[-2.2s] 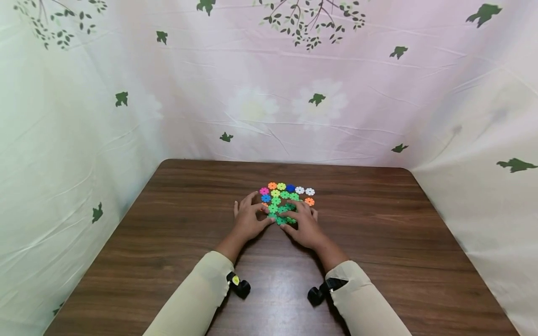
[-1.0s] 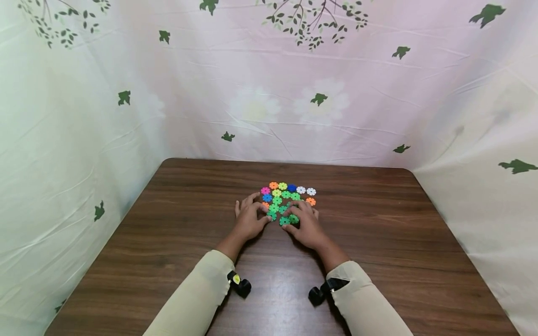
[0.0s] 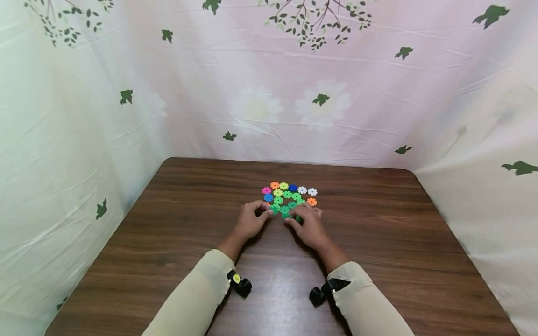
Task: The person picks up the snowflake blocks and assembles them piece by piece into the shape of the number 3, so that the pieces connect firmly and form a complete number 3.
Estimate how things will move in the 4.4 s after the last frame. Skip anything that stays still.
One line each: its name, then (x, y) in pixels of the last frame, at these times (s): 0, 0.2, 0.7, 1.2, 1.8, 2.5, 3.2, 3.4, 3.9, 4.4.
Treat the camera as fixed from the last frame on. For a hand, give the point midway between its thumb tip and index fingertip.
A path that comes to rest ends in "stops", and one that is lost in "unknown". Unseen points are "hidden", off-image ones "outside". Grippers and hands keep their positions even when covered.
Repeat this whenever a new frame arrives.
right hand: (290, 221) (291, 219) (291, 218) (291, 218) (290, 220) (290, 220) (292, 213) (291, 213) (287, 210) (288, 211)

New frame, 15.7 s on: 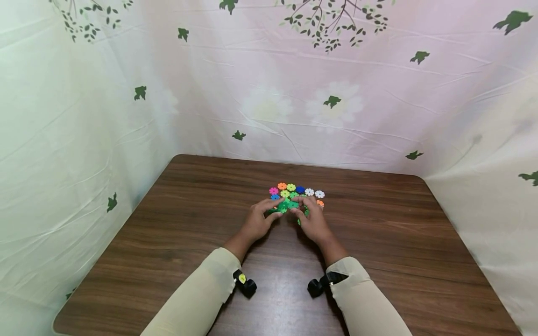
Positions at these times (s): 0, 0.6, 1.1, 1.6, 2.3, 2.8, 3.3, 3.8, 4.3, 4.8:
dark green snowflake block: (293, 204) (293, 205) (293, 207) (291, 204) (286, 200) (284, 199) (283, 201) stops
right hand: (295, 206) (295, 207) (294, 207) (295, 205) (300, 205) (301, 211) (303, 218) (303, 223) stops

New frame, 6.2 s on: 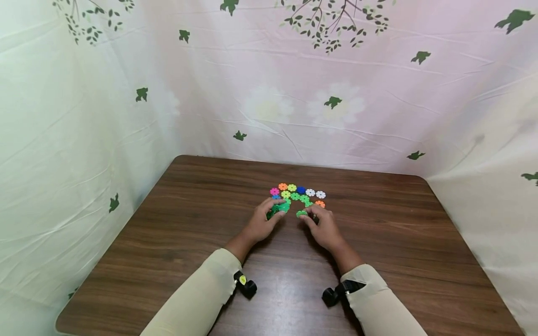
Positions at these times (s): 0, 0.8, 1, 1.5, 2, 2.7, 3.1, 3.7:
left hand: (289, 208) (290, 211) (290, 212) (291, 213) (292, 214) stops

